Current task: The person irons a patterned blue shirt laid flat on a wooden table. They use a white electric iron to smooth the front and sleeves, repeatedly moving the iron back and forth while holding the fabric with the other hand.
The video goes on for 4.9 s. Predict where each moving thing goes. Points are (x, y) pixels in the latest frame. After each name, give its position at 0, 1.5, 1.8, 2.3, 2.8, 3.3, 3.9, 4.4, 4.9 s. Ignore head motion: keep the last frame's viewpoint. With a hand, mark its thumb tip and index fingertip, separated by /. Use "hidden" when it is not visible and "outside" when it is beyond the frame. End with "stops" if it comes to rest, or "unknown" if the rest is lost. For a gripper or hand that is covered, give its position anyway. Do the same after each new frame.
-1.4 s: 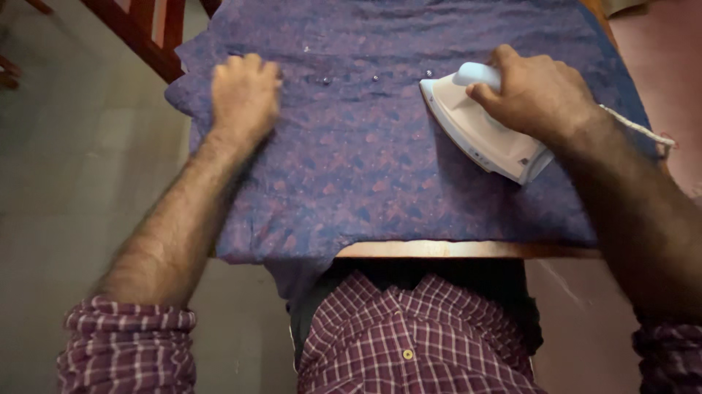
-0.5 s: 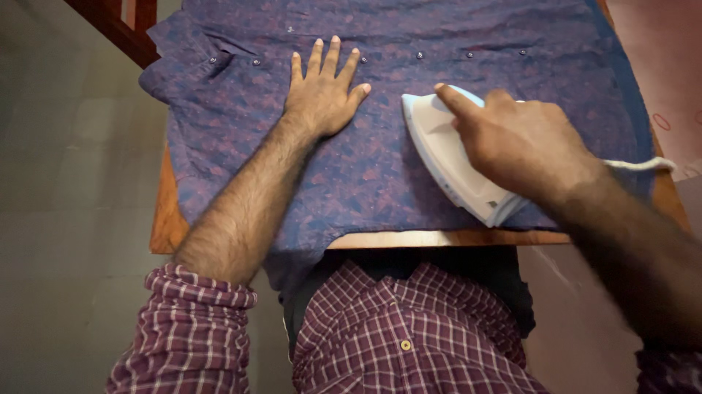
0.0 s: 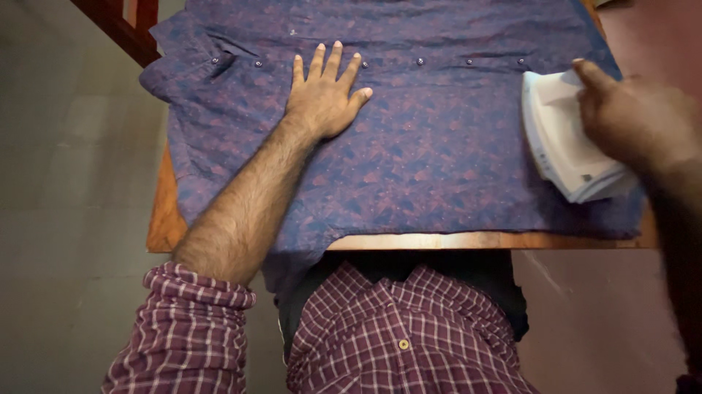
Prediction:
white and light blue electric iron: (576, 137) (503, 166) (545, 168) (607, 167) (612, 164) (612, 164) (608, 167) (602, 169) (431, 143)
left hand: (368, 91)/(355, 54) (370, 91)/(352, 53) (369, 90)/(352, 53) (369, 90)/(352, 54) (371, 89)/(353, 51) (370, 90)/(354, 51) (370, 91)/(353, 52) (370, 90)/(353, 51) (337, 40)/(329, 12)
right hand: (589, 90)/(585, 62) (502, 141)/(492, 95) (553, 144)/(546, 98) (609, 153)/(594, 111) (618, 147)/(604, 108) (617, 154)/(602, 117) (610, 162)/(595, 127) (601, 162)/(586, 128) (468, 118)/(449, 86)

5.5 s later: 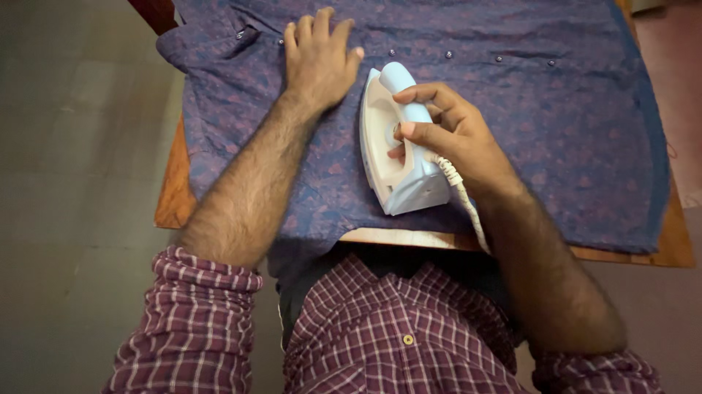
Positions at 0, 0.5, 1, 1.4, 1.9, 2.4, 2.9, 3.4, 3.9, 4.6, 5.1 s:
white and light blue electric iron: (403, 140) (423, 150) (526, 142) (609, 151) (594, 145) (411, 164) (486, 158) (607, 161) (552, 133) (457, 139) (590, 142)
left hand: (361, 52)/(347, 21) (352, 60)/(332, 23) (353, 59)/(332, 21) (357, 65)/(334, 17) (341, 73)/(322, 31) (333, 68)/(320, 31) (333, 66)/(321, 31) (344, 74)/(321, 32) (357, 82)/(350, 41) (351, 73)/(343, 39) (361, 78)/(343, 35)
right hand: (406, 126)/(398, 99) (435, 127)/(414, 99) (560, 128)/(543, 94) (660, 145)/(644, 124) (637, 129)/(625, 101) (416, 146)/(392, 122) (506, 141)/(487, 112) (650, 144)/(634, 119) (586, 117)/(572, 88) (473, 116)/(453, 93) (632, 125)/(612, 100)

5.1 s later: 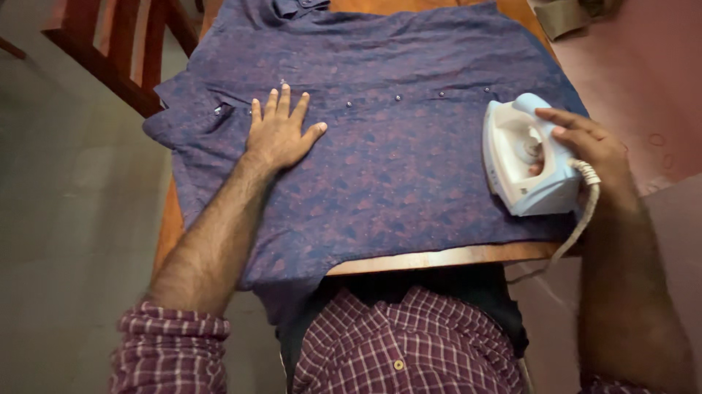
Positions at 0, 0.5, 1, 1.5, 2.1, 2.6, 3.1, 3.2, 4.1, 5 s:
white and light blue electric iron: (529, 155) (573, 158) (581, 159) (487, 155) (346, 182) (388, 176) (472, 161) (489, 158) (594, 148) (400, 187)
left hand: (324, 128)/(304, 94) (334, 129)/(315, 96) (348, 131)/(324, 93) (351, 133)/(323, 92) (291, 80)/(295, 63) (323, 104)/(309, 84) (345, 142)/(319, 98) (345, 142)/(319, 98) (346, 147)/(322, 101) (323, 127)/(307, 93)
right hand: (557, 136)/(538, 118) (612, 146)/(598, 129) (618, 137)/(606, 122) (518, 141)/(503, 119) (358, 159)/(338, 139) (392, 153)/(374, 135) (493, 140)/(475, 123) (515, 139)/(495, 123) (634, 128)/(625, 116) (415, 168)/(396, 150)

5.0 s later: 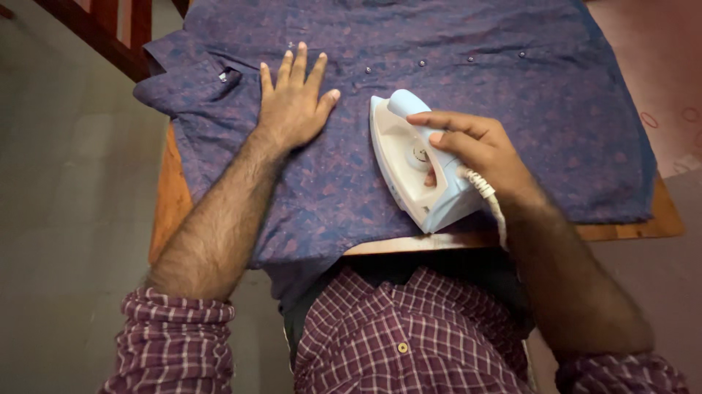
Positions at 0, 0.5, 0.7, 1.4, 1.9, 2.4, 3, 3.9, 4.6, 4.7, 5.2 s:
white and light blue electric iron: (421, 162) (513, 142) (562, 138) (599, 144) (388, 158) (433, 151) (592, 140) (587, 132) (372, 169) (383, 165) (521, 142)
left hand: (337, 95)/(321, 56) (336, 98)/(310, 59) (338, 99)/(308, 58) (342, 103)/(310, 60) (323, 89)/(306, 57) (329, 92)/(305, 59) (333, 98)/(305, 62) (334, 99)/(305, 61) (309, 94)/(303, 59) (314, 94)/(302, 60) (320, 92)/(303, 61)
right hand: (440, 141)/(418, 121) (541, 119)/(522, 97) (599, 115)/(581, 93) (651, 124)/(631, 103) (403, 137)/(378, 115) (448, 129)/(426, 109) (640, 119)/(622, 103) (632, 116)/(622, 90) (372, 143)/(349, 135) (388, 141)/(364, 133) (552, 118)/(530, 104)

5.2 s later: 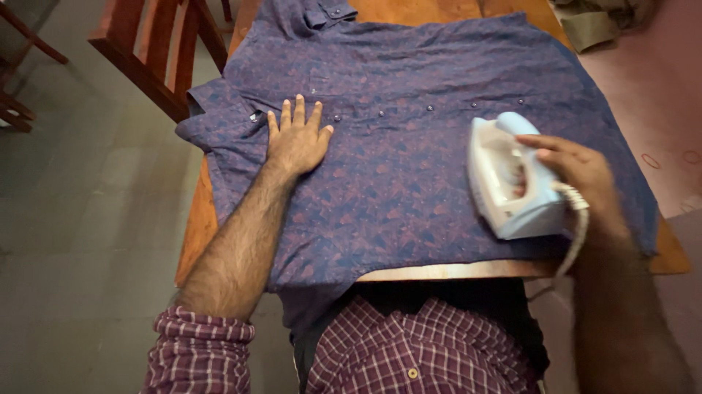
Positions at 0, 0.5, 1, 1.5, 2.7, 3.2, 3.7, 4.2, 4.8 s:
white and light blue electric iron: (514, 177) (598, 181) (480, 179) (386, 194) (608, 188) (554, 183) (384, 201) (452, 188) (587, 185)
right hand: (541, 156)/(521, 144) (638, 163)/(620, 152) (512, 168)/(489, 148) (390, 172)/(365, 161) (655, 170)/(631, 154) (598, 177)/(577, 156) (398, 186)/(374, 173) (471, 173)/(450, 155) (629, 169)/(610, 157)

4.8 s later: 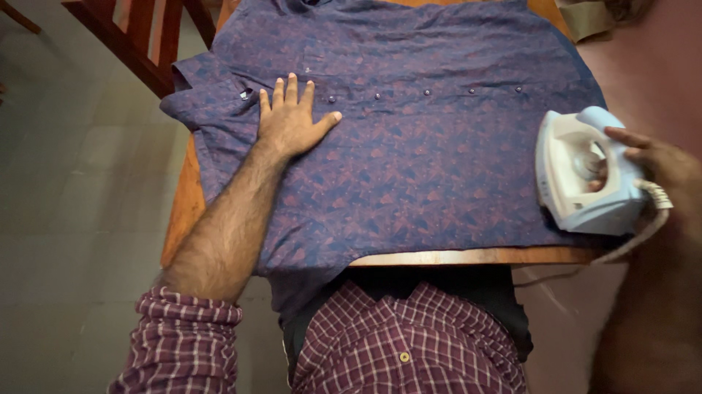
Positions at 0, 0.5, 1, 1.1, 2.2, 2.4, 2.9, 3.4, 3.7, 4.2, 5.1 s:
white and light blue electric iron: (588, 171) (609, 171) (423, 173) (401, 175) (538, 163) (569, 165) (555, 158) (401, 180) (442, 173) (542, 172) (502, 159)
right hand: (632, 154)/(613, 142) (656, 158)/(640, 141) (444, 159)/(420, 142) (416, 159)/(392, 143) (573, 144)/(553, 129) (616, 143)/(594, 136) (593, 137)/(577, 119) (416, 162)/(393, 145) (460, 155)/(438, 137) (579, 154)/(560, 134) (536, 158)/(524, 125)

